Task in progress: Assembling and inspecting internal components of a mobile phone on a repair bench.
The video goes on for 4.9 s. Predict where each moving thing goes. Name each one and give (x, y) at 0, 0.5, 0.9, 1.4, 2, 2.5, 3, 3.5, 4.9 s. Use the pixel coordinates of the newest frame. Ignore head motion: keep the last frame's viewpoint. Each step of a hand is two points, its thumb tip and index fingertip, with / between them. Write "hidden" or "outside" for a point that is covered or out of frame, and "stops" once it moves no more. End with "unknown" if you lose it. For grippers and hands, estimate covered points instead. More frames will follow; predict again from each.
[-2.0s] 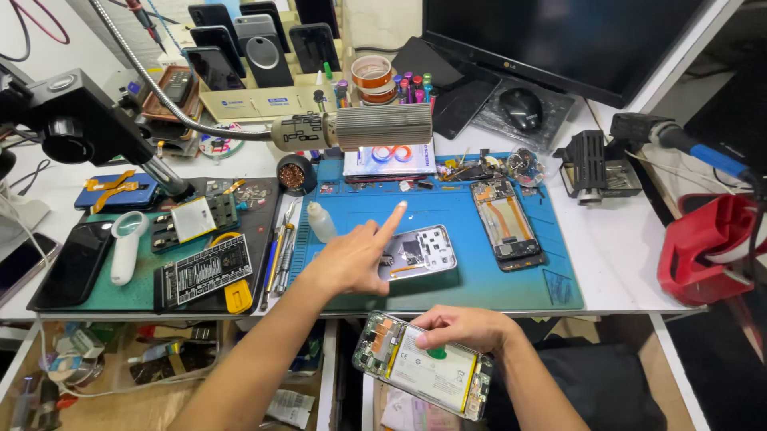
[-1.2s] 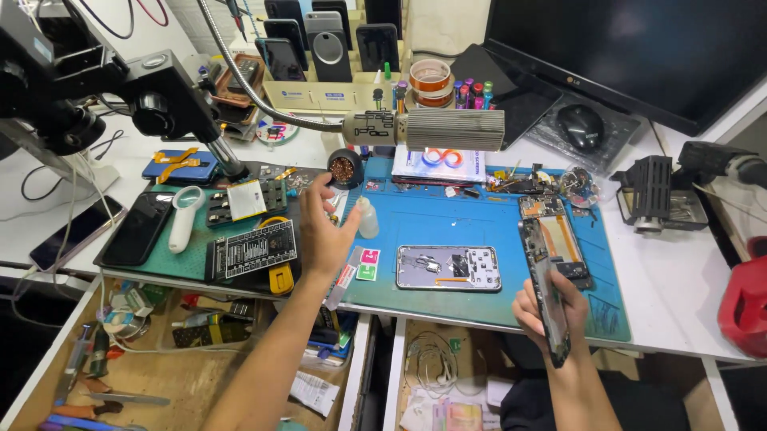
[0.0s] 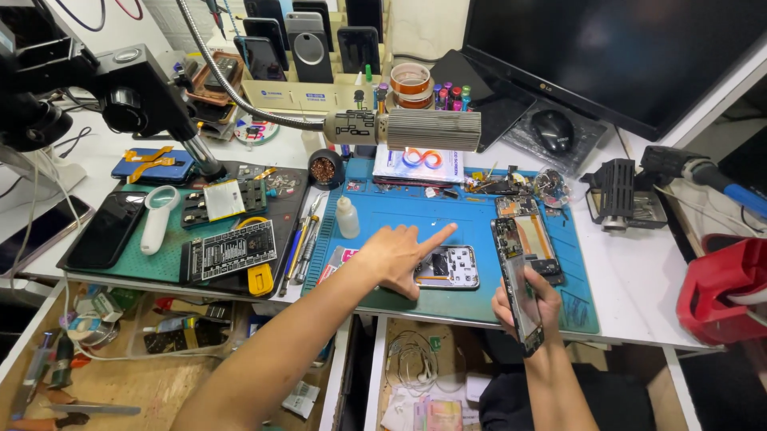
opened phone body with exposed battery: (518, 287) (515, 285) (504, 285) (475, 262) (460, 294) (451, 297) (452, 298) (453, 298) (489, 280)
silver phone midframe: (429, 267) (440, 227) stops
purple phone back cover: (429, 267) (439, 227) stops
left hand: (414, 290)/(453, 223) (426, 251)/(460, 182) (425, 250)/(463, 184) (441, 278)/(454, 260) (411, 266)/(413, 252) (456, 275)/(455, 267) (460, 275)/(456, 267) (449, 272)/(457, 256) (406, 238)/(416, 238)
right hand: (529, 266)/(523, 288) (523, 268)/(521, 291) (514, 271)/(495, 278) (490, 262)/(478, 247) (460, 283)/(442, 254) (449, 290)/(437, 275) (450, 290)/(438, 281) (451, 289)/(439, 274) (489, 270)/(476, 252)

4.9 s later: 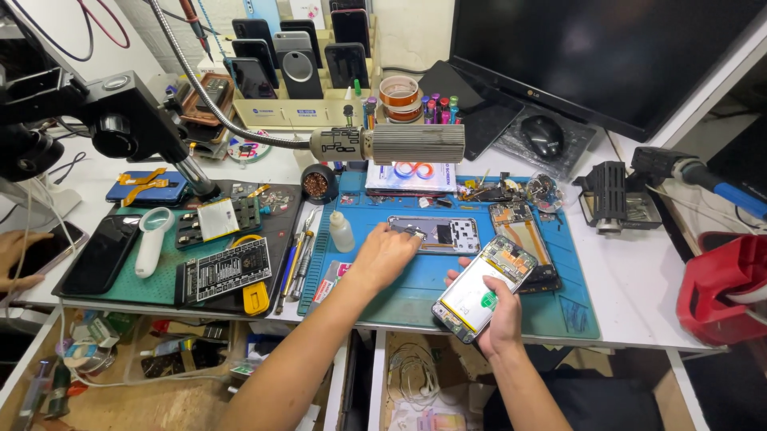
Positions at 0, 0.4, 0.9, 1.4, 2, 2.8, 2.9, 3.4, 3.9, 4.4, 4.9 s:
opened phone body with exposed battery: (484, 289) (484, 289) (483, 288) (479, 289) (482, 284) (483, 282) (485, 285) (493, 287) (454, 304) (433, 292) (429, 307)
left hand: (400, 249)/(410, 248) (402, 252)/(408, 252) (407, 244)/(418, 241) (409, 243)/(426, 238) (414, 239)/(430, 238) (404, 242)/(402, 247) (403, 243)/(401, 249) (400, 244)/(400, 252) (399, 264)/(399, 247) (424, 338)/(399, 254) (412, 341)/(421, 270)
right hand: (483, 279)/(471, 261) (483, 278)/(470, 260) (479, 279)/(469, 261) (479, 279)/(462, 259) (484, 277)/(469, 255) (487, 277)/(470, 257) (487, 277)/(470, 257) (494, 278)/(474, 261) (450, 290)/(445, 277) (451, 285)/(442, 271) (480, 296)/(517, 260)

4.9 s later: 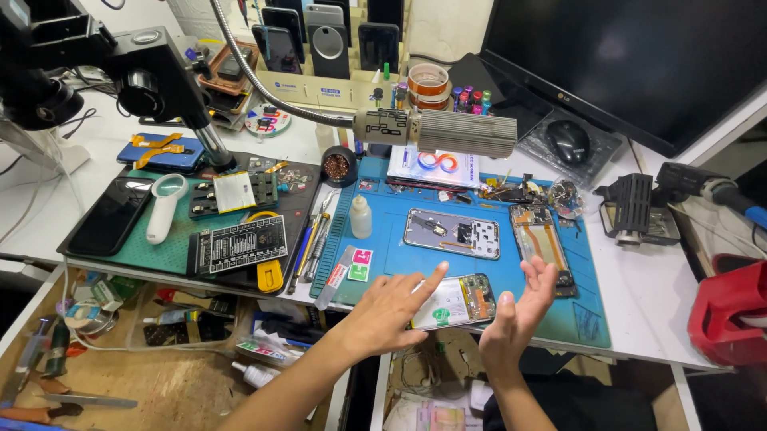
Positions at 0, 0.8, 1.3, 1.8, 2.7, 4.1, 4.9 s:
silver phone midframe: (452, 233) (452, 233) (452, 233) (452, 233) (444, 229) (463, 197) (467, 289)
left hand: (426, 335)/(445, 265) (477, 404)/(478, 402) (424, 267)/(437, 259) (422, 267)/(414, 272) (445, 269)/(437, 252) (456, 273)/(453, 253) (414, 220)/(444, 239)
right hand: (509, 297)/(549, 265) (430, 257)/(433, 246) (443, 244)/(446, 244) (442, 243)/(443, 246) (441, 240)/(442, 241) (470, 204)/(467, 200) (469, 324)/(467, 318)

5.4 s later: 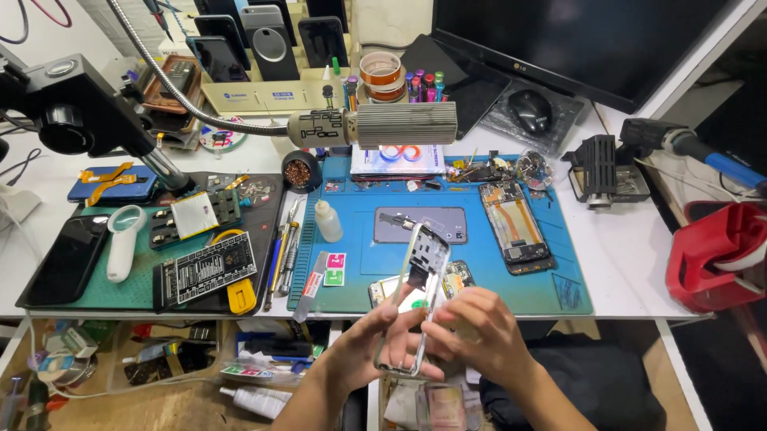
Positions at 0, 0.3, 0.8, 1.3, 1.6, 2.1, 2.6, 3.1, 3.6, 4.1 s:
opened phone body with exposed battery: (421, 289) (421, 289) (421, 289) (432, 283) (439, 279) (445, 250) (448, 276) (449, 284) (452, 285) (455, 281)
silver phone midframe: (413, 297) (400, 264) (435, 289) (435, 280) (440, 276) (439, 248) (400, 255) (413, 257) (418, 254) (425, 259)
left hand: (393, 315)/(429, 283) (400, 313)/(387, 245) (419, 329)/(424, 265) (416, 325)/(421, 257) (420, 321)/(422, 252) (429, 291)/(407, 216) (421, 292)/(394, 240) (423, 285)/(415, 239) (429, 287)/(436, 246) (444, 297)/(438, 260)
right hand: (432, 327)/(426, 323) (436, 333)/(429, 358) (428, 341)/(413, 328) (426, 333)/(421, 324) (442, 327)/(435, 312) (486, 255)/(427, 240) (494, 260)/(436, 241) (492, 265)/(432, 243) (493, 269)/(435, 248) (493, 276)/(441, 253)

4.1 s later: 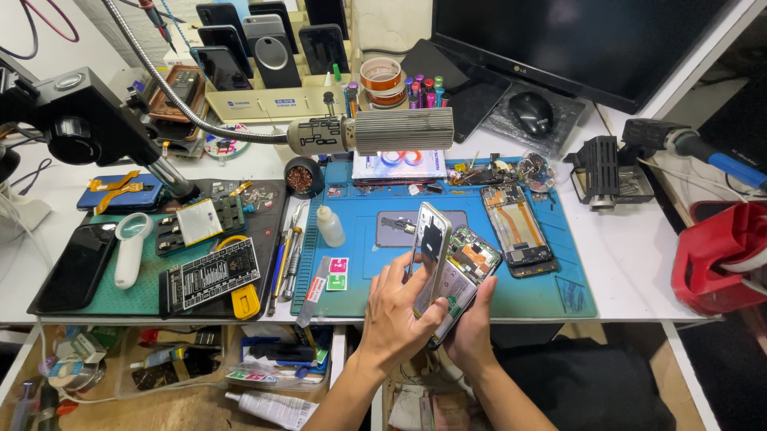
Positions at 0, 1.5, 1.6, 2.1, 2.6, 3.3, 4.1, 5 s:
right hand: (493, 280)/(442, 257) (489, 281)/(439, 255) (491, 279)/(440, 253) (488, 281)/(434, 256) (485, 281)/(435, 258) (482, 272)/(427, 257) (457, 271)/(441, 260) (450, 276)/(433, 269)

